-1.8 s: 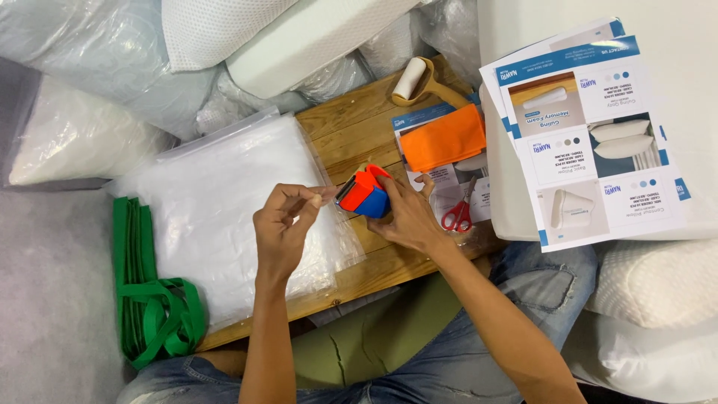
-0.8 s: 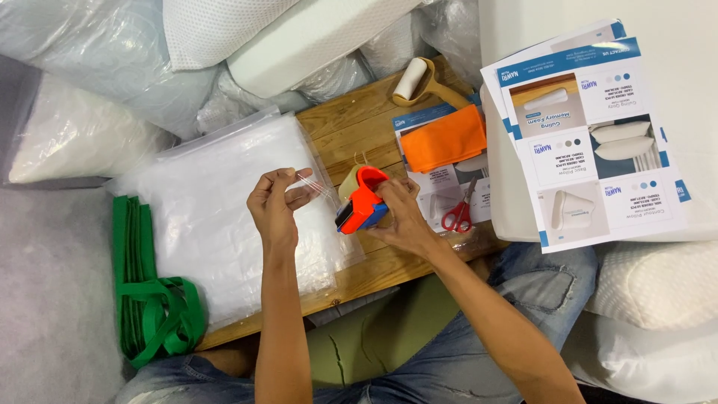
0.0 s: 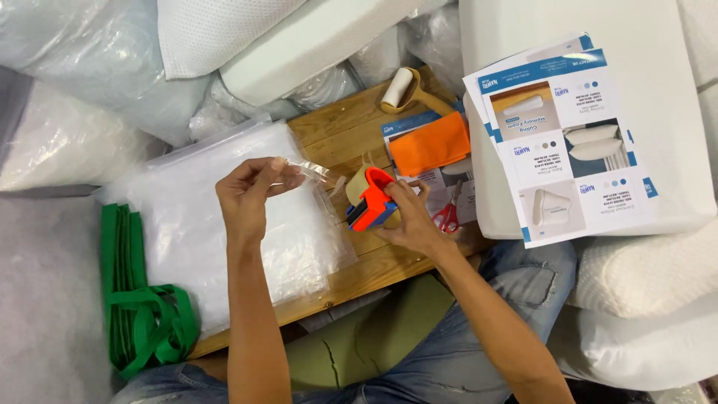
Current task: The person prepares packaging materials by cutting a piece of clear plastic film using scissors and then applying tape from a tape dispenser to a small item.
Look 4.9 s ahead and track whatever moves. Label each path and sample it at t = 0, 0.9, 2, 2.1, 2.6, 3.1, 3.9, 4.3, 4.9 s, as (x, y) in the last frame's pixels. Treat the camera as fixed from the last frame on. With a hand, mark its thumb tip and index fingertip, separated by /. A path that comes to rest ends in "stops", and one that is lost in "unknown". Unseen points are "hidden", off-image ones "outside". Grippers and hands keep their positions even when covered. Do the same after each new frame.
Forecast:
orange and blue tape dispenser: (370, 199) (396, 224) (391, 237) (388, 231) (403, 247) (389, 239) (376, 234) (364, 239) (381, 211)
left hand: (280, 157)/(285, 162) (376, 238)/(373, 244) (307, 155)/(310, 173) (331, 177)/(333, 190) (331, 161)/(332, 175) (315, 172)/(321, 184) (257, 176)/(261, 171) (251, 193)/(259, 192) (280, 230)/(284, 228)
right hand: (375, 224)/(385, 202) (395, 259)/(406, 229) (389, 261)/(401, 233) (383, 256)/(397, 229) (400, 252)/(408, 248) (390, 255)/(393, 244) (367, 257)/(386, 240) (356, 272)/(372, 240) (389, 240)/(389, 217)

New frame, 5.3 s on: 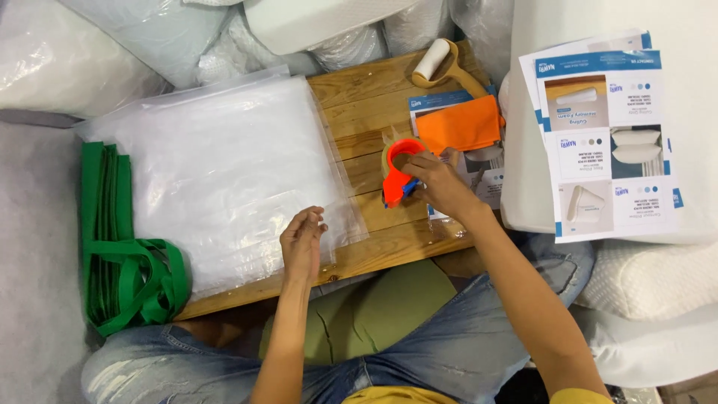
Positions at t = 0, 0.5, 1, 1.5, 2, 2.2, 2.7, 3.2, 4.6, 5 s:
orange and blue tape dispenser: (402, 171) (398, 171) (399, 172) (399, 166) (395, 159) (396, 159) (391, 160) (392, 153) (396, 161) (391, 169)
left hand: (314, 214)/(321, 212) (314, 219)/(323, 215) (327, 226)/(334, 222) (344, 238)/(350, 232) (365, 237)/(368, 232) (374, 236)/(376, 231) (391, 241)/(395, 237) (406, 240)/(412, 235) (325, 196)/(329, 194) (320, 188)/(323, 189)
right hand: (413, 196)/(405, 178) (406, 192)/(398, 176) (412, 190)/(399, 175) (415, 184)/(404, 169) (405, 183)/(405, 167) (402, 182)/(408, 169) (398, 185)/(410, 165) (398, 183)/(410, 162) (397, 184)/(407, 162) (392, 187)/(396, 171)

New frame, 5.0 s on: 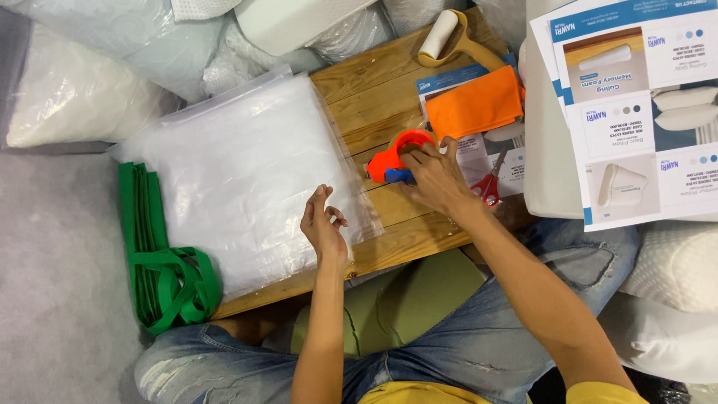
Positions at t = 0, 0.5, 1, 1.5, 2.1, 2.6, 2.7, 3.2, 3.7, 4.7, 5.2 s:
red-handled scissors: (489, 184) (489, 184) (489, 184) (479, 184) (374, 258) (375, 254) (370, 252) (353, 235) stops
left hand: (322, 189)/(326, 189) (347, 223)/(352, 216) (353, 228)/(355, 222) (338, 223)/(343, 217) (340, 227)/(344, 223) (341, 228)/(338, 220) (342, 228)/(337, 220) (346, 231)/(336, 216) (342, 228)/(330, 212) stops
right hand: (400, 179)/(402, 162) (405, 177)/(398, 161) (488, 188)/(491, 189) (478, 202)/(493, 205) (388, 271)/(393, 267) (390, 269)/(402, 269) (385, 264)/(398, 269) (371, 246)/(391, 253) (378, 245)/(394, 251) (373, 241)/(388, 248) (377, 241)/(391, 245)

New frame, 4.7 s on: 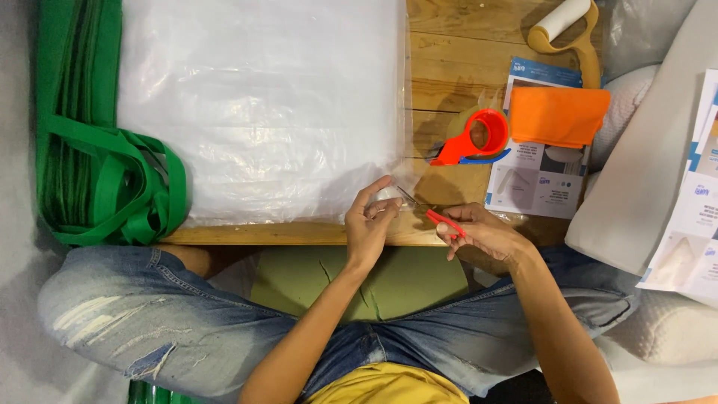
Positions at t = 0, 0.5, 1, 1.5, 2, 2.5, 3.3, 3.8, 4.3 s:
right hand: (433, 228)/(443, 239) (434, 229)/(446, 237) (433, 229)/(444, 240) (432, 228)/(433, 243) (425, 225)/(428, 238) (421, 221)/(427, 233) (419, 221)/(428, 235) stops

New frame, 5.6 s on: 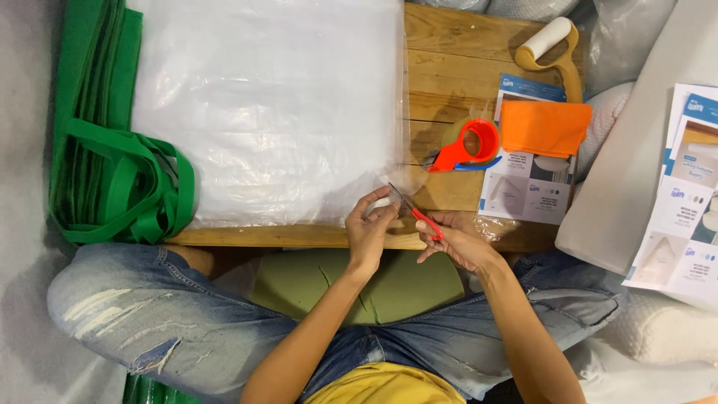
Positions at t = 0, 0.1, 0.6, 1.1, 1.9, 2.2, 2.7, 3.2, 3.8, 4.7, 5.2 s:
red-handled scissors: (417, 213) (417, 214) (410, 220) (405, 238) (428, 228) stops
small piece of clear tape: hidden hidden (364, 198) (357, 191) (495, 167) (528, 167) (535, 144) (525, 123) (527, 127) (516, 117) (507, 117)
left hand: (399, 204)/(388, 186) (400, 204)/(387, 185) (373, 206)/(361, 187) (359, 194)/(354, 178) (486, 168)/(490, 147) (507, 168)/(513, 147) (517, 146)/(526, 127) (514, 125)/(517, 112) (511, 127)/(503, 122) (465, 150)/(459, 144) (457, 150)/(450, 143)
right hand: (413, 223)/(422, 236) (413, 226)/(422, 237) (407, 236)/(421, 240) (408, 262)/(426, 240) (437, 244)/(441, 240) (531, 184)/(527, 173) (526, 144)/(526, 137) (519, 123)/(516, 116) (525, 125)/(525, 114) (510, 123)/(514, 112) (498, 126)/(509, 114)

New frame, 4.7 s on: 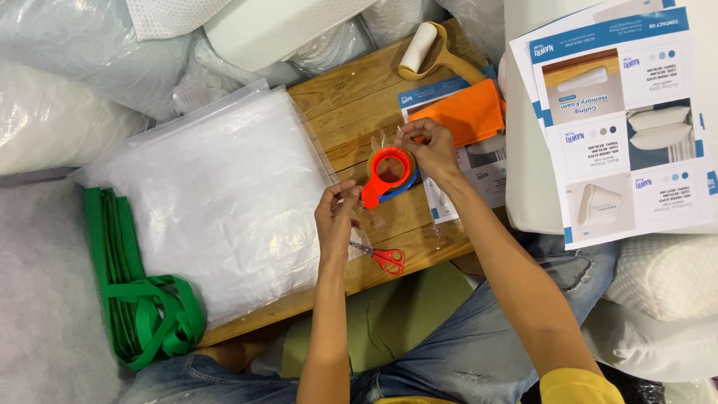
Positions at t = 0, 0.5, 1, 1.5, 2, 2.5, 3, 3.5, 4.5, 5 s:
red-handled scissors: (381, 256) (381, 256) (381, 256) (381, 256) (391, 264) (385, 266) (393, 258) (403, 244) (379, 255) (375, 255)
left hand: (355, 191)/(354, 186) (350, 193)/(348, 187) (356, 214)/(353, 210) (379, 240)/(365, 234) (376, 238)/(373, 239) (367, 243)/(361, 238) (354, 248)/(353, 238) (344, 245)/(340, 238) (336, 246)/(327, 238) (336, 244)/(323, 235)
right hand: (399, 143)/(400, 131) (396, 148)/(401, 132) (399, 146)/(417, 122) (399, 205)/(403, 192) (401, 262)/(401, 252) (390, 278)/(393, 267) (410, 275)/(416, 269) (406, 266)/(415, 260) (378, 269)/(391, 273) (373, 269)/(387, 270)

